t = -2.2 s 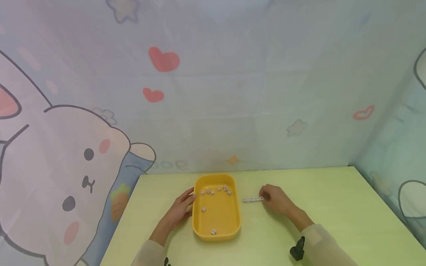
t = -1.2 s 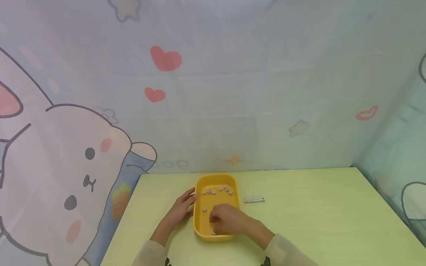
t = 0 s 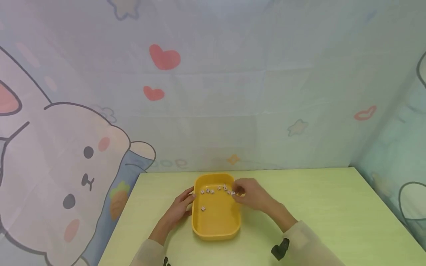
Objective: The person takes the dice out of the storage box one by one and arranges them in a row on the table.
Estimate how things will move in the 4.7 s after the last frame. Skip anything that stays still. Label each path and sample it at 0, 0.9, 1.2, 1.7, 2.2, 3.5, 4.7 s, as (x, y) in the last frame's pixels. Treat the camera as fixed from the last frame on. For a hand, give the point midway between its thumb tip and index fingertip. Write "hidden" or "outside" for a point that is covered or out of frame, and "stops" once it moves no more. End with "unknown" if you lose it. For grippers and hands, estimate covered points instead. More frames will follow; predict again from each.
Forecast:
small white die: (234, 194) (266, 198) stops
small white die: (203, 209) (203, 209) (203, 209) (203, 209) (203, 209) (203, 210) (270, 195)
right hand: (231, 192) (261, 194) (261, 195) (244, 186) (209, 188) (203, 205) (265, 191)

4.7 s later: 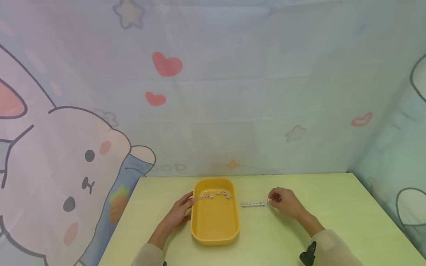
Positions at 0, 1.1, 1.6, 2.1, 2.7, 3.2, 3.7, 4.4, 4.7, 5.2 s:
small white die: (202, 197) (202, 197) (202, 197) (202, 197) (202, 197) (202, 198) (202, 200) (212, 190) (235, 184) (266, 190)
right hand: (264, 197) (259, 195) (231, 185) (207, 185) (200, 191) (200, 194) (200, 196) (209, 187) (230, 182) (259, 187)

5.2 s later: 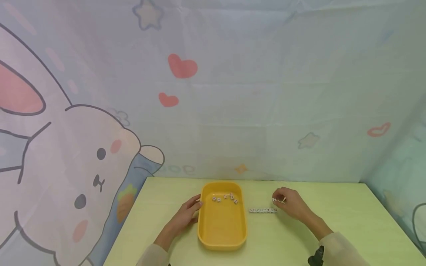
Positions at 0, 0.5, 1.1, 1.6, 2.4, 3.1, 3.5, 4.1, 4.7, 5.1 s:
small white die: (274, 200) (280, 209) stops
right hand: (267, 196) (274, 204) (271, 202) (238, 189) (212, 191) (212, 192) (212, 194) (210, 200) (209, 196) (215, 193)

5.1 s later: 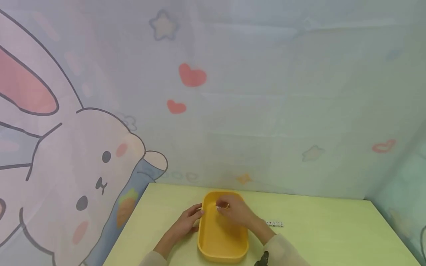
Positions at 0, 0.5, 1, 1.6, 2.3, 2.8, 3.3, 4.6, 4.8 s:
small white die: (218, 207) (263, 203) (288, 223) (285, 227) (285, 229) stops
small white die: (219, 211) (219, 211) (219, 211) (219, 211) (219, 211) (219, 211) hidden (274, 214) (286, 221)
right hand: (216, 203) (258, 200) (281, 217) (279, 221) (245, 208) (217, 207) unknown

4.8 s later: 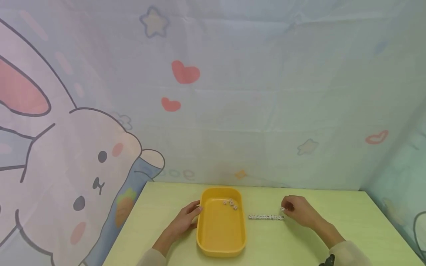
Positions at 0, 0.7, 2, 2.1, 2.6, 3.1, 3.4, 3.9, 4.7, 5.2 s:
small white die: (283, 209) (287, 217) stops
small white die: (225, 202) (225, 202) hidden hidden hidden hidden hidden (229, 194) (291, 211) (290, 219)
right hand: (276, 206) (280, 213) (220, 196) (220, 196) (223, 199) (223, 201) (221, 200) (227, 190) (283, 206) (284, 214)

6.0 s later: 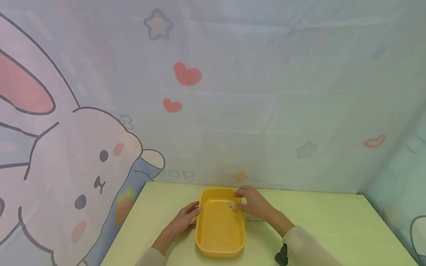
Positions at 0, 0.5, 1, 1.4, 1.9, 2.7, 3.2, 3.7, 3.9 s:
small white die: (230, 203) hidden hidden hidden hidden (266, 200) (293, 217) (291, 220) (291, 221)
right hand: (232, 198) (223, 199) (225, 199) (223, 199) (223, 200) (259, 198) (286, 212) (284, 216) (284, 216)

